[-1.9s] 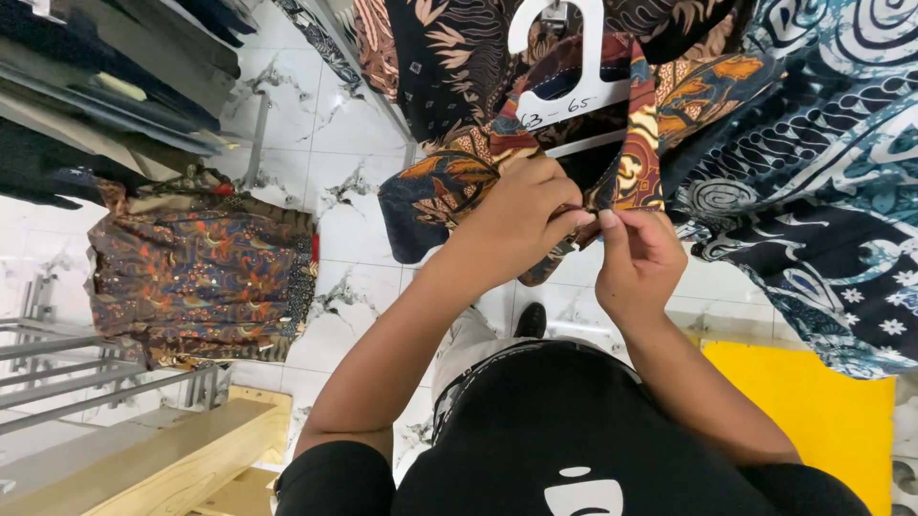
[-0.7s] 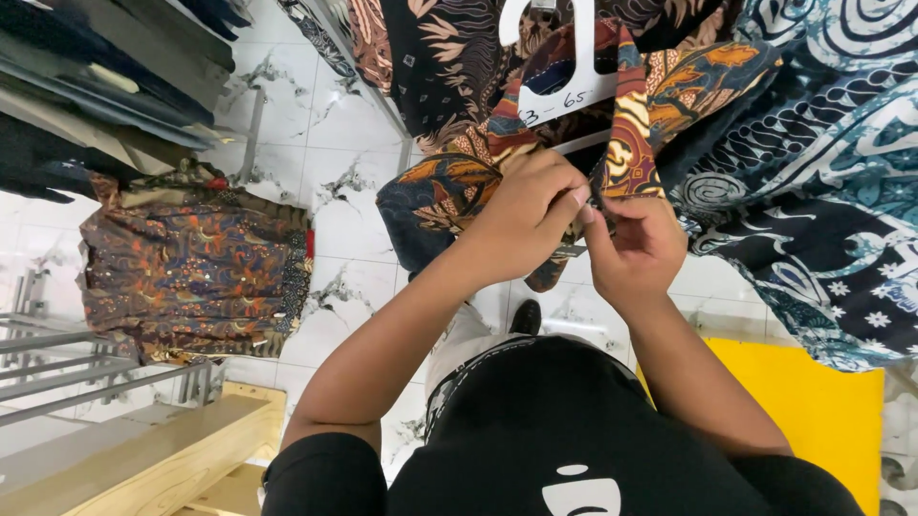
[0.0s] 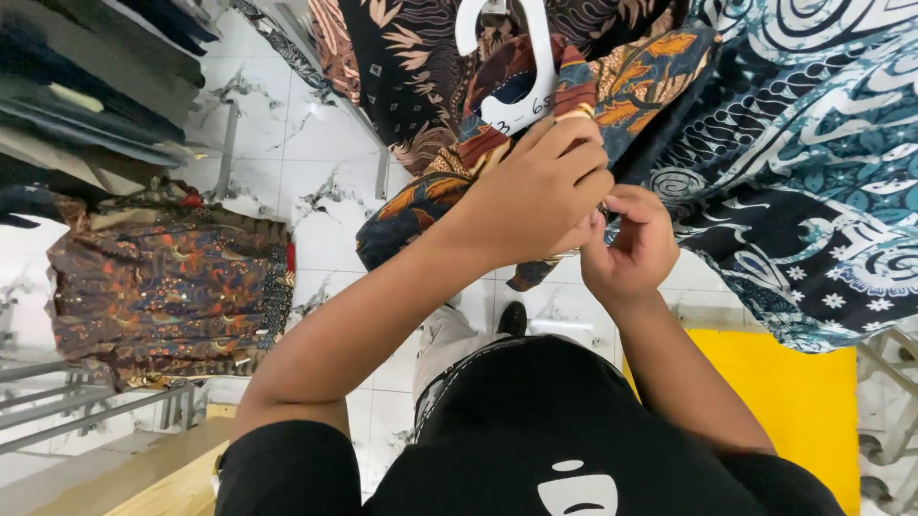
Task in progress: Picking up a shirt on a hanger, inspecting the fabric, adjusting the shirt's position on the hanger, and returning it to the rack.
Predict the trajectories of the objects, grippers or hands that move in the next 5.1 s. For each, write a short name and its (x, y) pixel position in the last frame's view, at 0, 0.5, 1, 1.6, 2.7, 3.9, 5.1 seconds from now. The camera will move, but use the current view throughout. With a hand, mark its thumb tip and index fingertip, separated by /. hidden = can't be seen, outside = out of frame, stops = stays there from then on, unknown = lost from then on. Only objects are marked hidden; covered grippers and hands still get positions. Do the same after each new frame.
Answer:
orange, maroon and blue batik shirt on a white hanger: (552, 151) (549, 133) (550, 133) (535, 132) (523, 137) (500, 148) (492, 174)
left hand: (588, 199)/(587, 193) (585, 185)/(585, 171) (584, 167)/(592, 158) (554, 177)/(571, 158) (542, 181)/(553, 171) (425, 86)/(433, 52) (376, 289)/(363, 283)
right hand: (597, 213)/(611, 207) (600, 188)/(610, 191) (606, 175)/(607, 181) (577, 172)/(580, 166) (561, 184)/(555, 185) (617, 105)/(623, 97) (488, 302)/(489, 310)

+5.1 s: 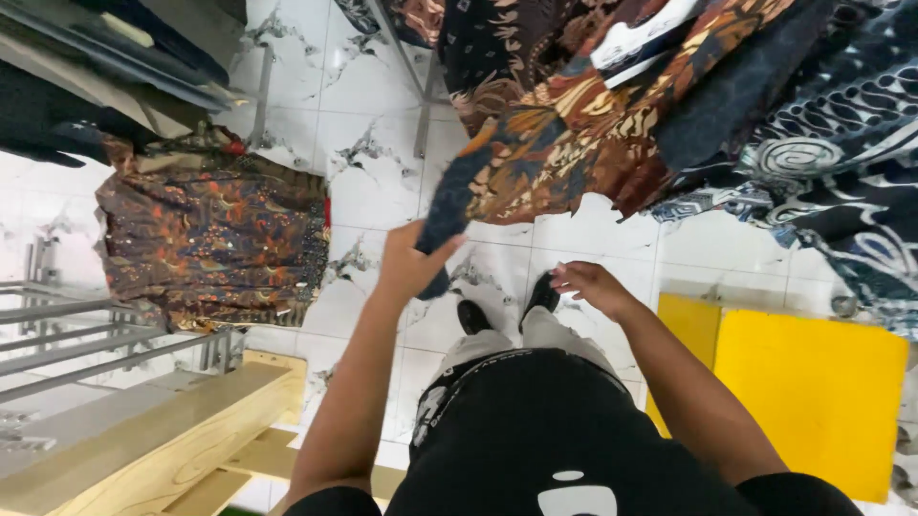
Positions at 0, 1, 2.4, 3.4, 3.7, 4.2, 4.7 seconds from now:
orange, maroon and blue batik shirt on a white hanger: (595, 129) (551, 184) (547, 173) (536, 172) (530, 177) (532, 170) (542, 135)
left hand: (459, 245)/(443, 238) (446, 187)/(432, 228) (452, 235)/(452, 269) (443, 247)/(444, 281) (446, 262)/(454, 286) (461, 267)/(466, 277) (414, 249)/(414, 255)
right hand: (560, 266)/(554, 274) (581, 283)/(561, 287) (598, 268)/(580, 288) (594, 266)/(574, 281) (572, 271)/(565, 263) (569, 278)/(584, 279) (603, 213)/(610, 206)

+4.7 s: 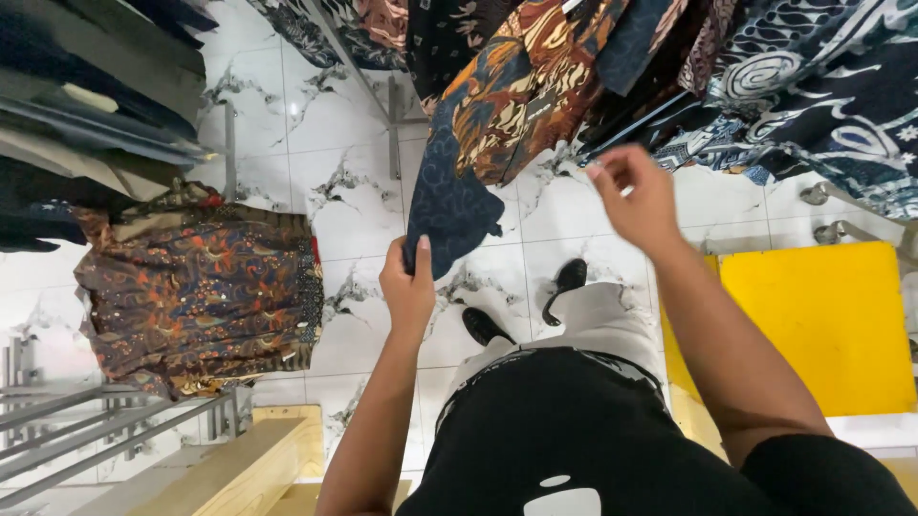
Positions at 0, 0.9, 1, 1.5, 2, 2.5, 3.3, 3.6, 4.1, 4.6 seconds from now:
orange, maroon and blue batik shirt on a white hanger: (524, 100) (525, 71) (530, 75) (604, 90) (630, 103) (627, 112) (629, 103) (632, 92) (635, 86) (625, 91)
left hand: (422, 236)/(422, 246) (614, 174)/(611, 172) (619, 172)/(613, 169) (615, 196)/(616, 195) (648, 177)/(646, 182) (641, 198)/(640, 195) (618, 185)/(613, 203) (634, 174)/(632, 197) (614, 185)/(609, 214) (639, 180)/(635, 190)
right hand: (596, 164)/(602, 156) (702, 54)/(690, 49) (694, 94)/(679, 89) (715, 153)/(698, 144) (724, 171)/(718, 157) (776, 117)/(764, 150) (805, 76)/(782, 106) (800, 88)/(784, 105) (831, 63)/(811, 90) (785, 118)/(773, 156)

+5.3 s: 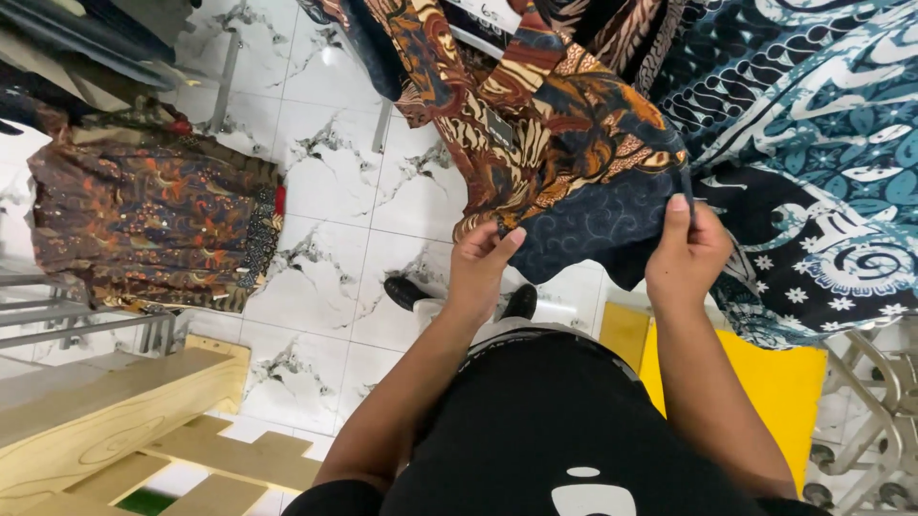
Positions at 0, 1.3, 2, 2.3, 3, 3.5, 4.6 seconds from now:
orange, maroon and blue batik shirt on a white hanger: (538, 136) (533, 128) (531, 130) (525, 129) (546, 146) (546, 202) (462, 193)
left hand: (521, 234)/(514, 228) (537, 242)/(542, 237) (512, 237)/(525, 247) (513, 231)/(523, 227) (601, 299)/(595, 314) (432, 223)/(450, 230) (247, 207)/(242, 243)
right hand: (679, 194)/(658, 228) (625, 242)/(618, 247) (640, 228)/(628, 264) (645, 215)/(634, 247) (566, 289)/(562, 262) (609, 309)/(574, 300) (667, 299)/(643, 319)

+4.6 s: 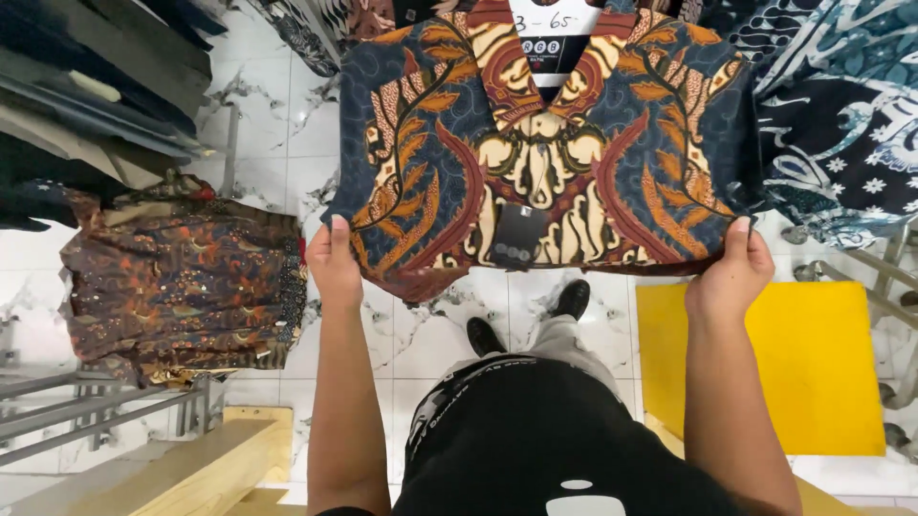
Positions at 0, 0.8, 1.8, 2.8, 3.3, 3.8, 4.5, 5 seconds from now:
orange, maroon and blue batik shirt on a white hanger: (542, 165) (536, 180) (532, 179) (529, 193) (544, 200) (530, 173) (536, 167) (535, 152)
left hand: (342, 219)/(338, 257) (348, 237)/(365, 262) (346, 244)/(361, 265) (379, 270)/(386, 293) (434, 320)/(420, 323) (386, 243)/(394, 258) (436, 240)/(429, 258) (471, 233)/(463, 238)
right hand: (745, 222)/(726, 246) (736, 245)/(713, 262) (704, 245)/(696, 275) (686, 272)/(671, 292) (612, 320)/(629, 341) (679, 268)/(671, 295) (659, 258)/(657, 270) (627, 221)/(632, 218)

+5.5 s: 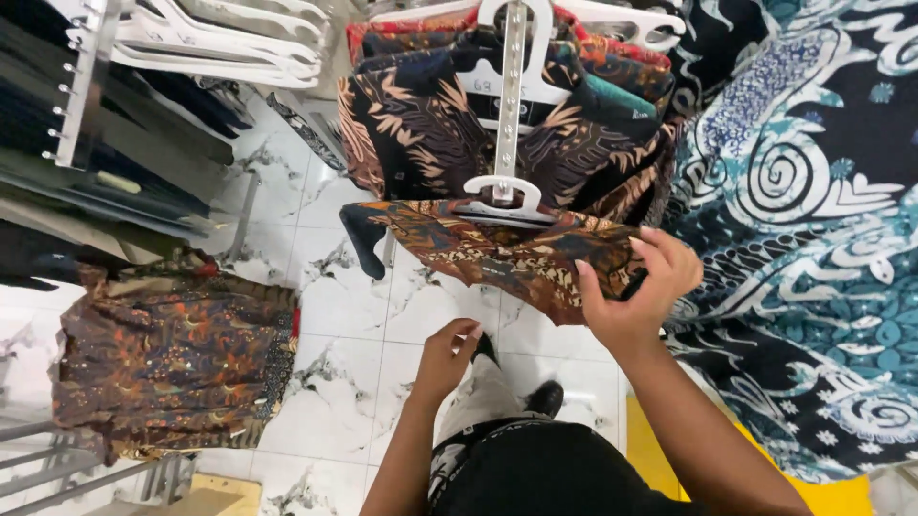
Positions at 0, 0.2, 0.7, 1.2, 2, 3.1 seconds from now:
orange, maroon and blue batik shirt on a white hanger: (509, 258) (489, 243) (462, 230) (478, 189) (485, 143) (492, 175)
left hand: (477, 331)/(479, 321) (475, 304)/(480, 294) (382, 213)/(364, 186) (423, 116)/(411, 100) (396, 64)/(385, 57) (503, 91)/outside
right hand: (578, 262)/(629, 238) (535, 241)/(569, 204) (546, 232)/(550, 222) (571, 175)/(577, 169) (556, 97)/(581, 101) (586, 35)/(596, 10)

